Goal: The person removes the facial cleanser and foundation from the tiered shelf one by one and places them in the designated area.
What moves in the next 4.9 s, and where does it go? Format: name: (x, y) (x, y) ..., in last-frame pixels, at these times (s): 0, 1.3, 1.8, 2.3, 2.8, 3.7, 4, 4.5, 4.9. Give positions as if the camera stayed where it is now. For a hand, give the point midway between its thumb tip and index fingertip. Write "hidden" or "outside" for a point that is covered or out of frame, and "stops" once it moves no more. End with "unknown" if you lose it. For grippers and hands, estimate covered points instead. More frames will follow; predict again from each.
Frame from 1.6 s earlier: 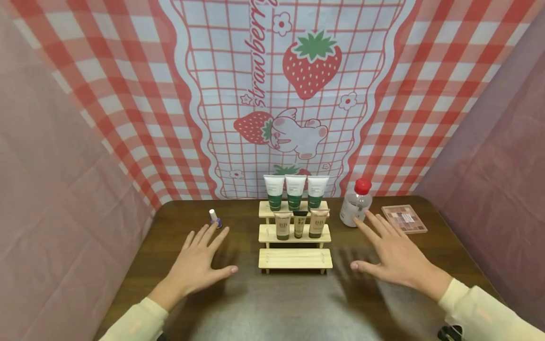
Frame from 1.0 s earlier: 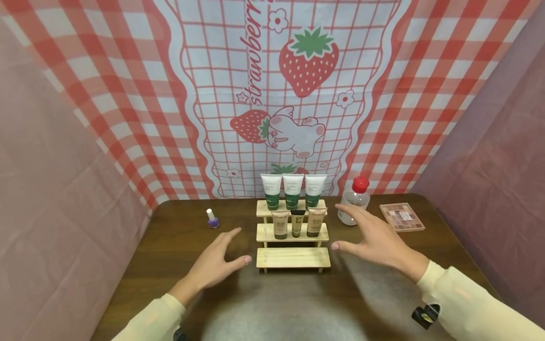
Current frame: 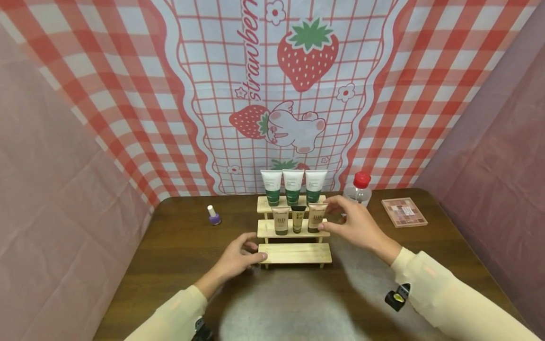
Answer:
beige BB cream tube with black cap: (316, 218) (331, 218) (348, 233) (347, 243) (346, 246) (345, 247) stops
left hand: (261, 244) (260, 255) stops
right hand: (320, 214) (331, 212) (348, 223) (346, 233) (345, 236) (346, 237) (345, 229) (313, 217) (304, 217)

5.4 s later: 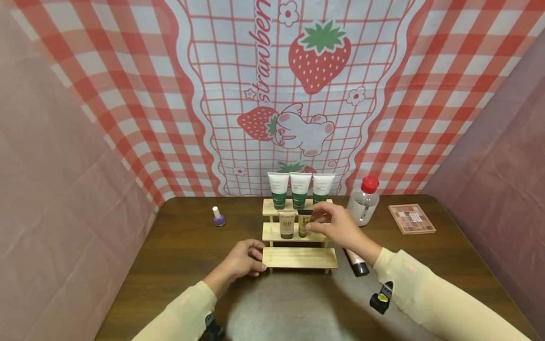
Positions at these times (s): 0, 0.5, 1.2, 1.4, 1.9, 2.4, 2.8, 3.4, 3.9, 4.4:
gold and black foundation tube: (304, 224) (304, 223) (341, 220) (358, 225) (372, 244) (373, 251) (372, 253) stops
right hand: (306, 219) (306, 219) (341, 212) (355, 214) (368, 232) (368, 240) (367, 244) (367, 244) (370, 244) (347, 227)

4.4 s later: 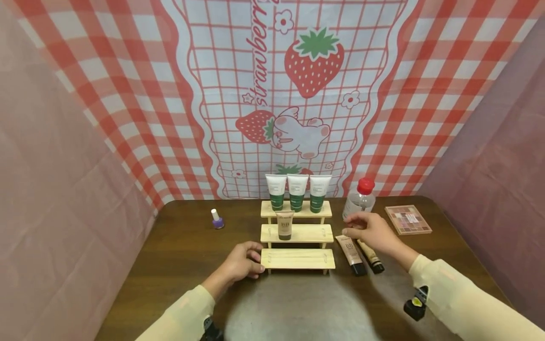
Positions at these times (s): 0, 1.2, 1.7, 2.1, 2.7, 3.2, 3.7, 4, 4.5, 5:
beige BB cream tube with black cap: (284, 225) (284, 225) (285, 226) (288, 226) (352, 221) (387, 235) (389, 246) (387, 249) stops
right hand: (343, 227) (291, 223) (288, 223) (290, 222) (352, 213) (385, 226) (389, 239) (388, 243) stops

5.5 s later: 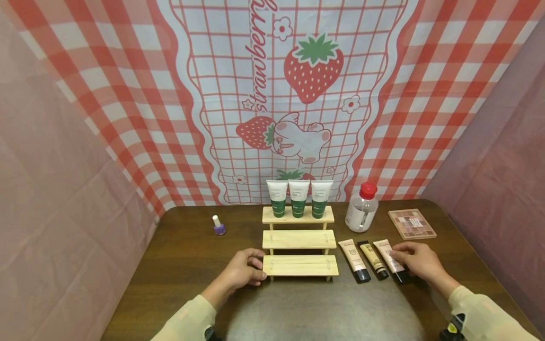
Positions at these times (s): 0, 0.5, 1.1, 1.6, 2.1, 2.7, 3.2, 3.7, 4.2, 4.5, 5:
white and green facial cleanser tube: (320, 198) (320, 198) (320, 198) (320, 198) (320, 198) (320, 198) (322, 199) (344, 219) (367, 268) (367, 287) (360, 303)
right hand: (391, 251) (380, 232) (340, 207) (328, 202) (325, 201) (323, 200) (325, 201) (347, 217) (370, 261) (370, 279) (362, 294)

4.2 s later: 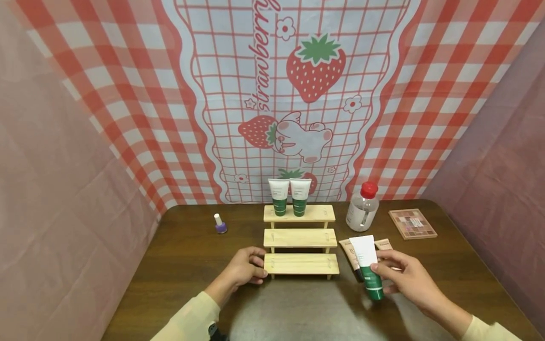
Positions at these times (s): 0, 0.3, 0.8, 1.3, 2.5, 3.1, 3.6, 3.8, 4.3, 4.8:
white and green facial cleanser tube: (368, 267) (368, 286) (360, 302) (360, 309) stops
right hand: (370, 260) (370, 278) (363, 293) (363, 302) (364, 307) (347, 239) (318, 207) (314, 205) (305, 200) (303, 198)

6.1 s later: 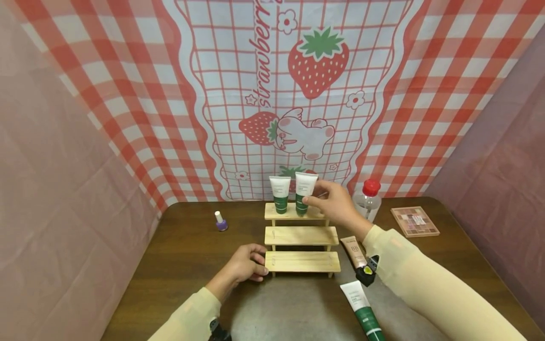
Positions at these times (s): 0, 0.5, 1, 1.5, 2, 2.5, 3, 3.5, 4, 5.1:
white and green facial cleanser tube: (304, 193) (320, 200) (362, 230) (389, 269) (395, 296) (392, 306) (392, 312) stops
right hand: (305, 196) (322, 204) (365, 230) (392, 263) (400, 289) (396, 300) (396, 305) (392, 302) (393, 303) (382, 273)

